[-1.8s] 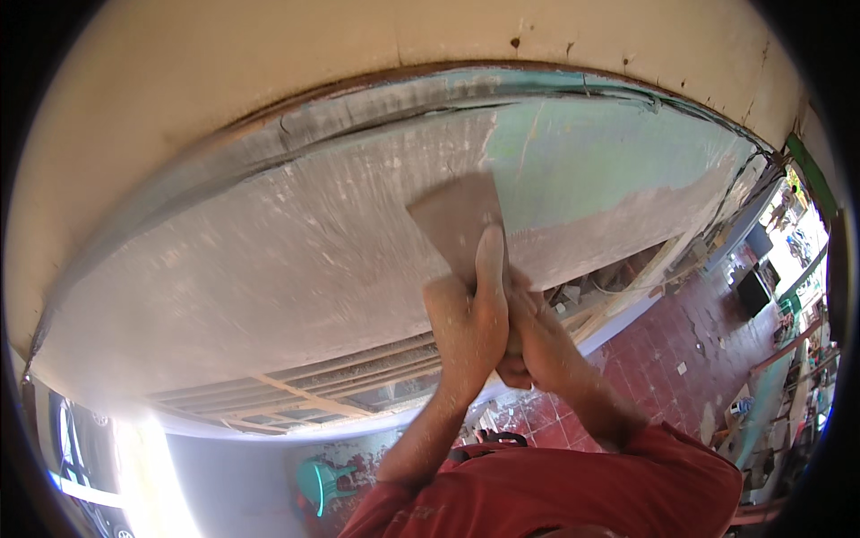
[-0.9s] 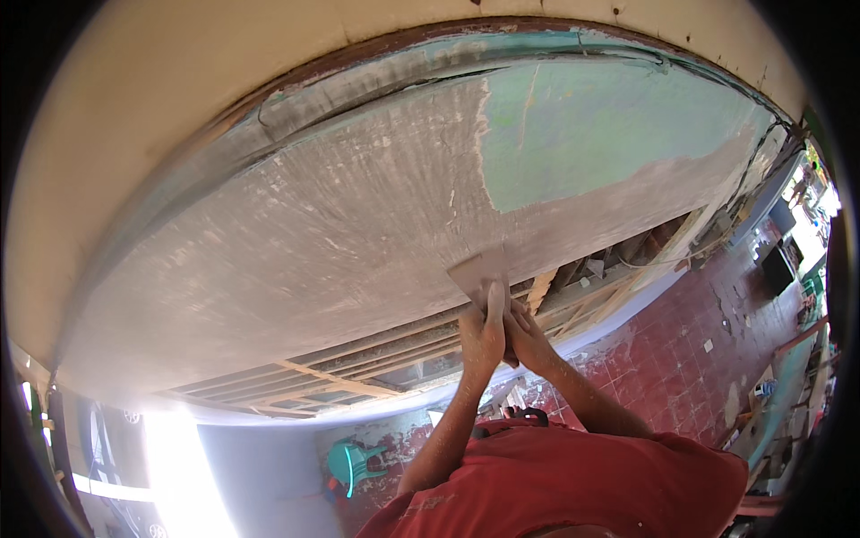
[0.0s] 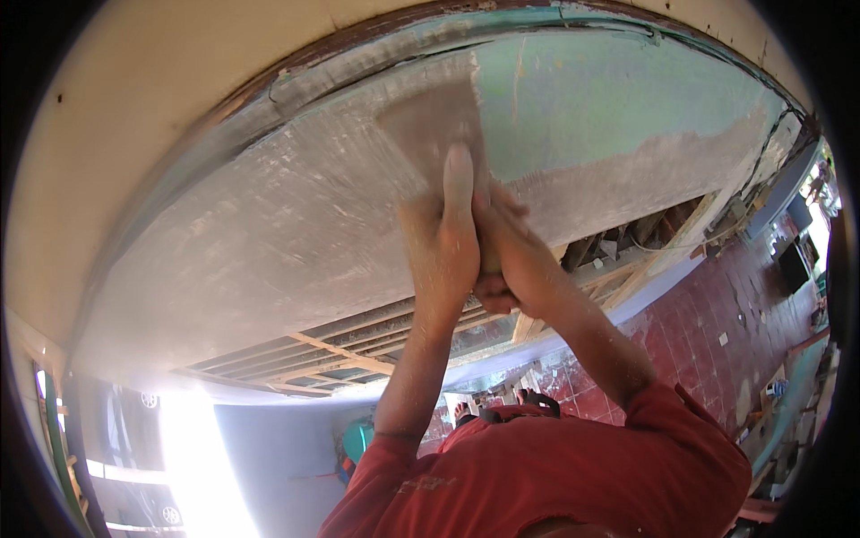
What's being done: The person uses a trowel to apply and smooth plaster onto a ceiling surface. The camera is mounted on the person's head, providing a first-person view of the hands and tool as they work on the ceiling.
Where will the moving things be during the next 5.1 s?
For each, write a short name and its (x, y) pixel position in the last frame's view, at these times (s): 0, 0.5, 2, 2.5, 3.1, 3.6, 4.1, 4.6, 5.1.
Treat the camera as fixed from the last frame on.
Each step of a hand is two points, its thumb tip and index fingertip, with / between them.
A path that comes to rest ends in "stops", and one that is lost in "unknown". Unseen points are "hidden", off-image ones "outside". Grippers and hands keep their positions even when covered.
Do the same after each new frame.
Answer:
wide metal scraper with yellow-green handle: (441, 153) (413, 179) (502, 237) (498, 235) (464, 205) (491, 233) (482, 229) (457, 199) (457, 198)
left hand: (458, 157)/(504, 212) (428, 189)/(456, 224) (518, 236)/(542, 250) (515, 224)/(544, 245) (493, 199)/(524, 225) (513, 220)/(539, 247) (504, 209)/(526, 238) (485, 194)/(508, 224) (461, 193)/(481, 211)
right hand: (479, 198)/(447, 224) (443, 216)/(422, 253) (545, 269)/(542, 303) (539, 268)/(539, 297) (519, 270)/(507, 267) (534, 272)/(524, 297) (525, 266)/(505, 280) (507, 257)/(486, 270) (513, 250)/(499, 288)

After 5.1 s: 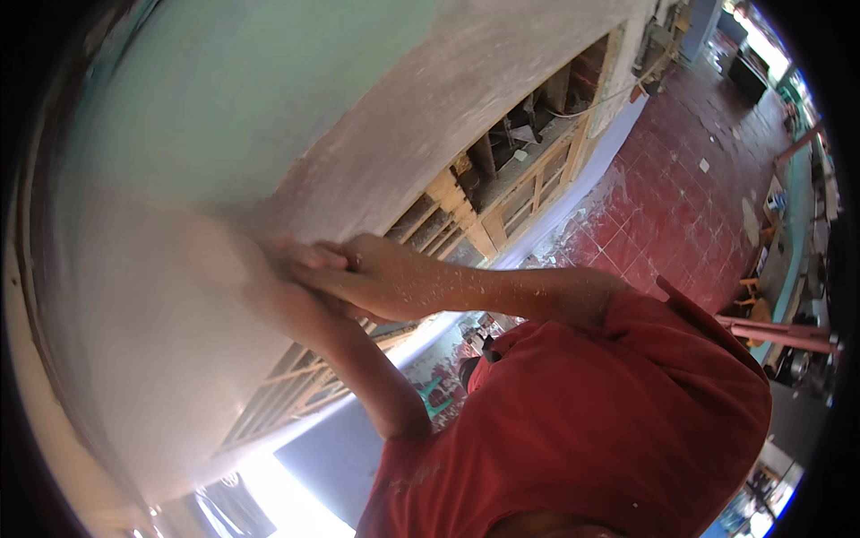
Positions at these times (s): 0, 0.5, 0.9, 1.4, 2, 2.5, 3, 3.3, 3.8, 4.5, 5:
wide metal scraper with yellow-green handle: (234, 256) (257, 263) (249, 261) (292, 257) (230, 235) (267, 254) (284, 264) (248, 249) (300, 255) (328, 250) (300, 251)
left hand: (239, 243)/(285, 230) (263, 249)/(295, 251) (279, 245)/(317, 248) (286, 230)/(338, 244) (232, 209)/(293, 222) (271, 232)/(318, 243) (282, 233)/(330, 250) (250, 224)/(307, 234) (301, 237)/(351, 246) (329, 238)/(373, 231) (293, 235)/(335, 256)
right hand: (304, 277)/(338, 303) (326, 289)/(327, 297) (330, 278)/(335, 303) (346, 271)/(344, 294) (315, 263)/(320, 286) (334, 271)/(338, 300) (342, 277)/(363, 310) (318, 265)/(335, 298) (361, 263)/(381, 296) (374, 269)/(385, 287) (351, 284)/(373, 300)

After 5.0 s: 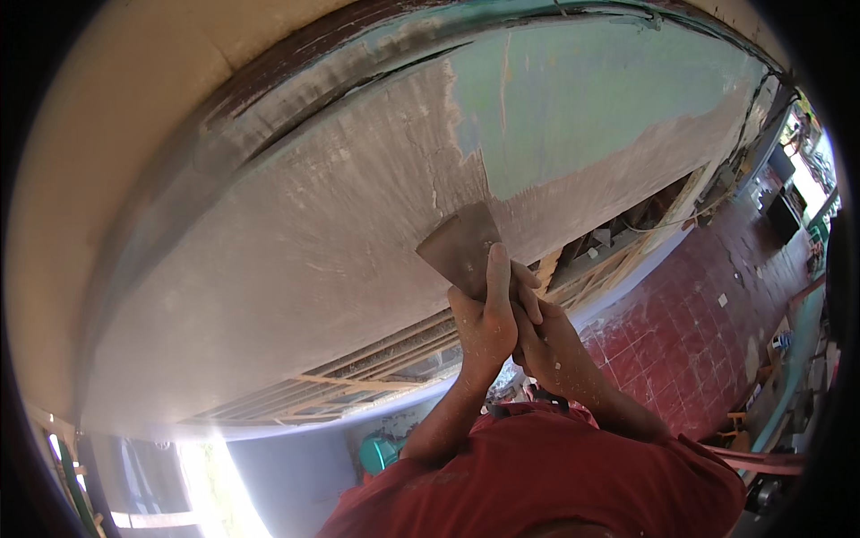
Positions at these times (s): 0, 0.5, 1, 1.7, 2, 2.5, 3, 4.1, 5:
wide metal scraper with yellow-green handle: (473, 261) (467, 220) (469, 219) (457, 212) (456, 167) (441, 174) (453, 201) (457, 184) (472, 194)
left hand: (495, 244)/(522, 278) (496, 200)/(533, 248) (504, 206)/(527, 259) (487, 198)/(517, 252) (496, 147)/(526, 213) (483, 150)/(519, 210) (486, 174)/(524, 237) (502, 171)/(528, 233) (512, 168)/(539, 228)
right hand: (507, 308)/(504, 330) (515, 285)/(507, 316) (514, 290)/(518, 330) (505, 289)/(504, 319) (513, 245)/(508, 287) (508, 256)/(499, 289) (512, 267)/(494, 285) (520, 248)/(521, 306) (536, 257)/(527, 307)

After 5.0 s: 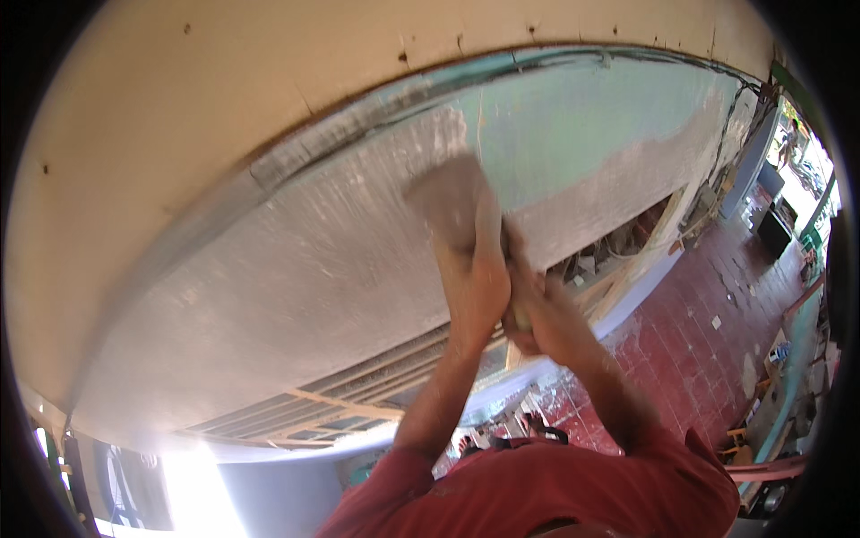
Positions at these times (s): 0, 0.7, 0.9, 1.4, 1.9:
wide metal scraper with yellow-green handle: (458, 215) (447, 183) (457, 241) (451, 234) (436, 197)
left hand: (489, 193)/(512, 241) (478, 171)/(511, 220) (484, 212)/(510, 260) (476, 210)/(504, 256) (469, 187)/(498, 228)
right hand: (512, 267)/(507, 312) (503, 251)/(496, 288) (500, 289)/(492, 316) (493, 281)/(489, 311) (486, 259)/(471, 279)

